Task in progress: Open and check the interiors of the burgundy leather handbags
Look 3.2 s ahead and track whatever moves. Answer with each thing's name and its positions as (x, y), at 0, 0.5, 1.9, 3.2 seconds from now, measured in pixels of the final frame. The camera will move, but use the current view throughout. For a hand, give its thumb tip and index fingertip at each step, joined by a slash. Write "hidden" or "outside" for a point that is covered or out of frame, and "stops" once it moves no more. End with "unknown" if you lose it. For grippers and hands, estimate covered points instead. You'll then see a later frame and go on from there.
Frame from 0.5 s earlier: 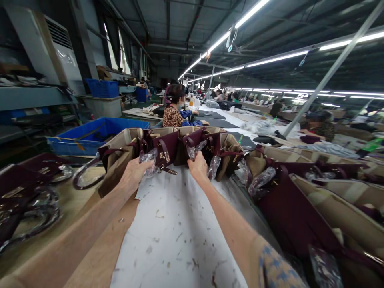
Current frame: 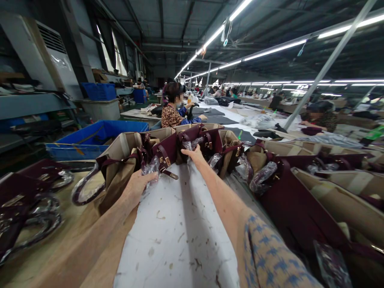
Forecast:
burgundy leather handbag: (119, 170) (123, 174) hidden outside
burgundy leather handbag: (165, 146) (177, 153) outside outside
burgundy leather handbag: (192, 139) (212, 148) (286, 246) outside
left hand: (158, 175)/(155, 177) (173, 175)/(170, 180) unknown
right hand: (184, 151)/(195, 144) (214, 166)/(214, 162) outside/(320, 286) unknown

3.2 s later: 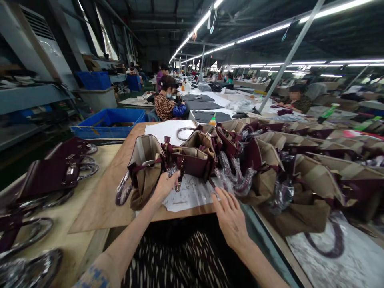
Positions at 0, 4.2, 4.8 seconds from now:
burgundy leather handbag: (146, 170) (100, 219) (112, 222)
right hand: (220, 205)/(211, 195) (123, 203)/(114, 192) (142, 198)/(130, 187)

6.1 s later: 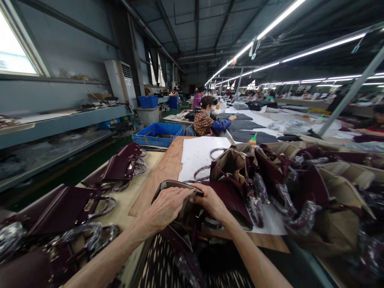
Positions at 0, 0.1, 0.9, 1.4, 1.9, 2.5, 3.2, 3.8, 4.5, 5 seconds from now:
burgundy leather handbag: (179, 218) (179, 218) (177, 220) (177, 222) (173, 217) (171, 215) (174, 214) (170, 212) (171, 215) (174, 215)
left hand: (182, 201)/(194, 195) (180, 201)/(195, 193) (180, 195)/(183, 196) (181, 198)/(186, 202) (162, 201)/(165, 177) (164, 195)/(171, 194) (165, 190)/(172, 189) (166, 187)/(168, 192) (166, 187)/(165, 194) (166, 187)/(163, 196)
right hand: (192, 201)/(185, 191) (192, 202)/(185, 191) (188, 195)/(185, 189) (189, 197)/(185, 191) (191, 197)/(186, 194) (193, 195)/(187, 191) (192, 191)/(187, 188) (186, 187)/(188, 190) (186, 188)/(187, 193) (199, 191)/(198, 195)

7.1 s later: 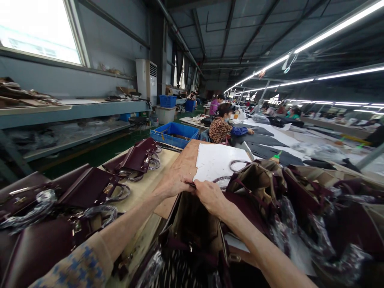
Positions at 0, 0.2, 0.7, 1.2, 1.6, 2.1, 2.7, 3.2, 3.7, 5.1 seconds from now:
burgundy leather handbag: (193, 232) (189, 231) (188, 223) (187, 215) (188, 214) (188, 214) (192, 212) (193, 213) (193, 213) (188, 211)
right hand: (199, 188)/(196, 188) (199, 187)/(197, 189) (207, 192)/(207, 192) (210, 197)/(198, 192) (206, 194)/(199, 196) (205, 192)/(202, 196) (206, 192)/(203, 198) (208, 192)/(204, 198) (208, 192)/(207, 199) (203, 189)/(205, 197)

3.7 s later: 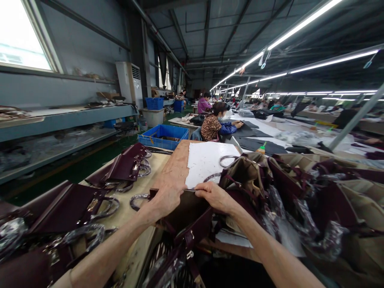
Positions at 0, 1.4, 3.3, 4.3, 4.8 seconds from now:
burgundy leather handbag: (183, 219) (178, 218) (160, 210) (165, 224) (165, 220)
left hand: (184, 195)/(187, 199) (157, 192)/(162, 198) (133, 189)/(138, 187) (135, 200)/(145, 199) (140, 200)/(154, 198)

